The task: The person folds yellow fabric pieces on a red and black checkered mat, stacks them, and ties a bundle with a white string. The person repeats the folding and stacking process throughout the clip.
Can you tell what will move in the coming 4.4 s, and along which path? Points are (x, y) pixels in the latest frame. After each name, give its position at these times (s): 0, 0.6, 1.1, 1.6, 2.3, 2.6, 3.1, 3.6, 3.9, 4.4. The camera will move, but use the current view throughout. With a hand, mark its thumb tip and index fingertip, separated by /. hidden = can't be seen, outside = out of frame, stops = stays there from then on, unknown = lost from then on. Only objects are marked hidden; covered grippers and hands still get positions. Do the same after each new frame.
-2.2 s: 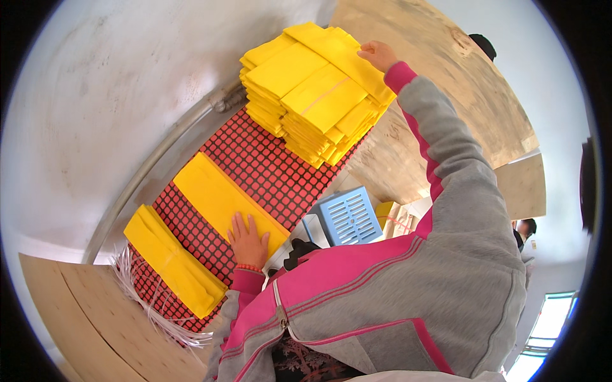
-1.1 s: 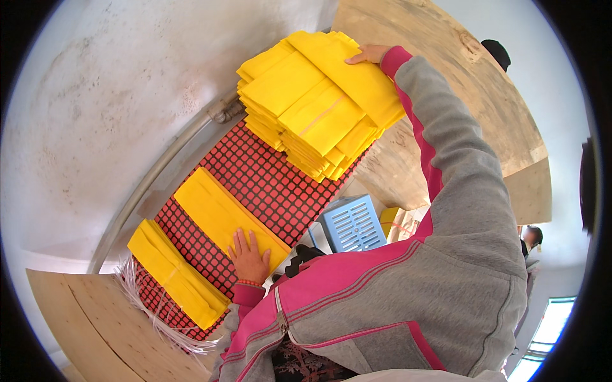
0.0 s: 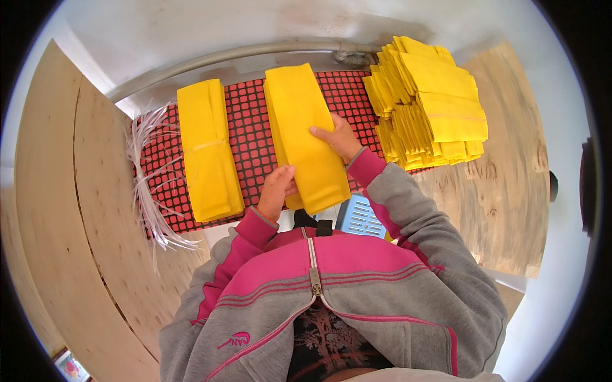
folded yellow fabric piece: (309, 136) (303, 138) (302, 139) (301, 142) (304, 147) (302, 147) (301, 139) stops
folded yellow fabric piece with pink stripe: (453, 117) (453, 117) (453, 117) (453, 117) (453, 117) (453, 117) (453, 117) (453, 117) (465, 119) (476, 125)
left hand: (290, 167)/(299, 165) (297, 174)/(300, 169) (293, 176)/(295, 170) (287, 174)/(284, 170) (284, 175)/(282, 174) (286, 178)/(282, 174) (301, 184)/(301, 161) stops
right hand: (312, 128)/(312, 118) (307, 130)/(309, 123) (314, 131)/(313, 128) (317, 132)/(320, 136) (315, 132)/(318, 136) (314, 134)/(320, 137) (364, 151)/(369, 146) (469, 141)/(464, 141) (466, 125)/(463, 126) (474, 124)/(471, 119)

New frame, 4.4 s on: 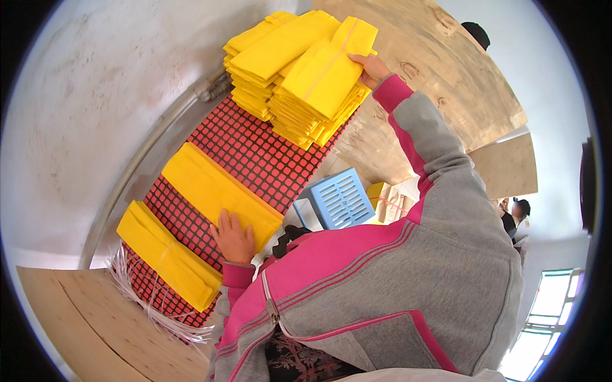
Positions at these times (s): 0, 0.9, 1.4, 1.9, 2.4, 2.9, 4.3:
folded yellow fabric piece with pink stripe: (332, 65) (213, 194) (215, 197) (215, 198) (222, 205) (225, 200) (224, 192)
stack of folded yellow fabric: (220, 198) (220, 198) (220, 198) (220, 198) (220, 198) (220, 198) (233, 187)
left hand: (248, 228)/(233, 213) (239, 227)/(242, 217) (239, 226)/(242, 217) (239, 230)/(243, 225) (238, 247)/(244, 245) (242, 251)/(242, 247) (219, 218)/(228, 214)
right hand: (349, 53)/(344, 50) (219, 176)/(212, 172) (221, 176)/(217, 175) (225, 179)/(221, 177) (226, 176)/(225, 177) (226, 178)/(224, 177) (231, 185)/(226, 170)

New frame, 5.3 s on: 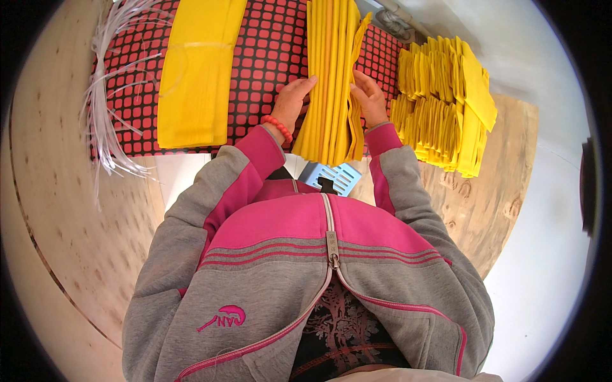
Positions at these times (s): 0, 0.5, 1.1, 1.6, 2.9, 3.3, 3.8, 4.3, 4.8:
folded yellow fabric piece with pink stripe: (352, 84) (350, 83) (349, 83) (349, 83) (331, 82) (319, 79) (302, 75) stops
stack of folded yellow fabric: (330, 83) (329, 82) (329, 82) (329, 82) (315, 81) (315, 80) (306, 77) stops
left hand: (312, 77)/(320, 82) (309, 79)/(318, 84) (308, 77)/(318, 85) (312, 82)/(316, 86) (310, 87)/(300, 80) (302, 89)/(291, 82) (284, 87)/(277, 79) (280, 86)/(270, 79) (280, 87)/(270, 79)
right hand: (351, 86)/(352, 72) (351, 86)/(352, 73) (349, 86)/(352, 72) (348, 86)/(351, 72) (337, 82)/(347, 70) (345, 85)/(352, 79) (403, 143)/(406, 126) (480, 116)/(470, 115) (478, 100)/(473, 98)

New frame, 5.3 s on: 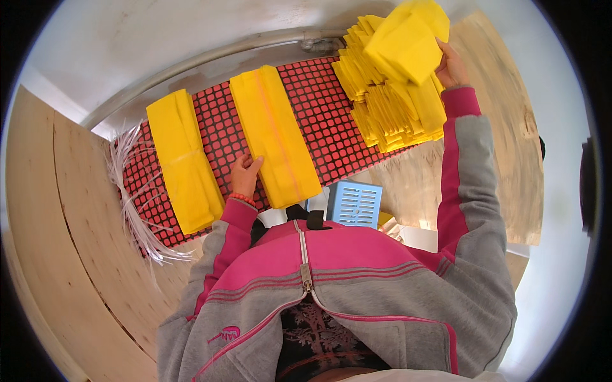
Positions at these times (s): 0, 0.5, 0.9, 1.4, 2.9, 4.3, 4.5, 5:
folded yellow fabric piece: (409, 40) (297, 119) (286, 129) (281, 133) (279, 147) (272, 135) stops
stack of folded yellow fabric: (274, 137) (274, 137) (274, 137) (274, 137) (278, 148) (271, 137) stops
left hand: (259, 157)/(252, 153) (260, 160)/(248, 156) (255, 152)/(257, 148) (269, 154)/(272, 148) (258, 160)/(250, 154) (302, 178)/(294, 150) stops
right hand: (438, 39)/(433, 38) (318, 100)/(305, 92) (304, 115)/(293, 106) (297, 119)/(289, 114) (301, 120)/(302, 124) (246, 114)/(242, 92) (246, 115)/(242, 92) (248, 111)/(242, 89)

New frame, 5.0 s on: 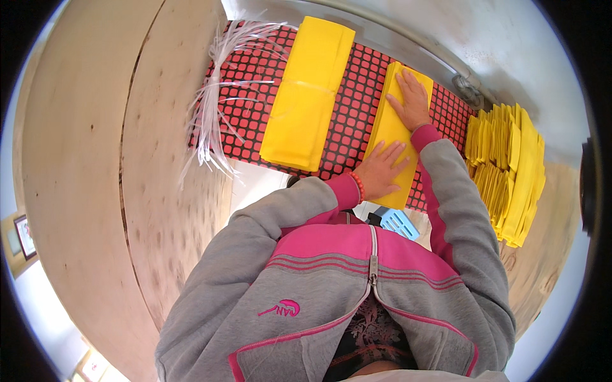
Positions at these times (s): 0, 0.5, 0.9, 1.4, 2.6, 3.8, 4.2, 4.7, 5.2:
white plastic string: hidden hidden hidden (217, 75) (433, 187) (429, 146) (422, 137) (411, 133) (406, 139)
left hand: (399, 188)/(409, 159) (245, 114)/(239, 105) (261, 121)/(244, 104) (258, 122)/(240, 105) (414, 174)/(427, 179) (399, 113)/(415, 116) (397, 114)/(401, 118) (398, 126)/(403, 132) (398, 130)/(404, 136)
right hand: (390, 96)/(399, 75) (279, 74)/(283, 66) (231, 82)/(232, 71) (229, 84)/(233, 85) (457, 190)/(451, 188) (451, 156)/(447, 159) (451, 153)/(444, 152) (426, 138)/(415, 135) (423, 138)/(415, 136)

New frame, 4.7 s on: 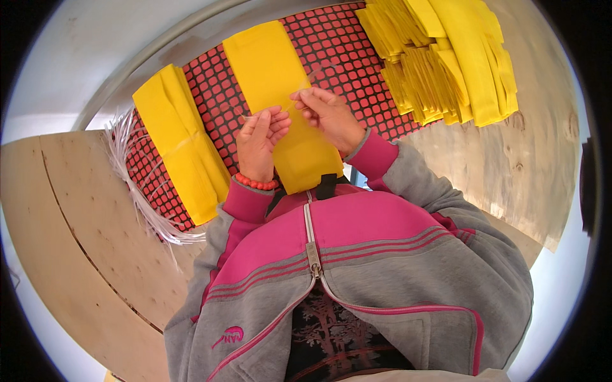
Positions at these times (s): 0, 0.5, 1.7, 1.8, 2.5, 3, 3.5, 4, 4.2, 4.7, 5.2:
stack of folded yellow fabric: (281, 101) (281, 101) (281, 101) (281, 101) (281, 101) (281, 101) (281, 101) (286, 103) (286, 102) (288, 104) (273, 68)
left hand: (262, 113)/(277, 108) (265, 116)/(280, 112) (241, 113)/(249, 116) (241, 113)/(248, 116) (248, 114)/(253, 116) (251, 108)/(254, 116) (254, 105)/(259, 107) (246, 104)/(255, 104) (247, 103)/(257, 99) (263, 101)/(269, 93) (235, 66)/(247, 53)
right hand: (304, 93)/(293, 97) (298, 97)/(289, 103) (327, 75)/(320, 77) (326, 75)/(319, 76) (320, 77)/(317, 81) (314, 79)/(317, 82) (317, 78)/(319, 81) (314, 79)/(316, 80) (315, 80)/(315, 81) (311, 80)/(313, 81) (311, 40)/(309, 41)

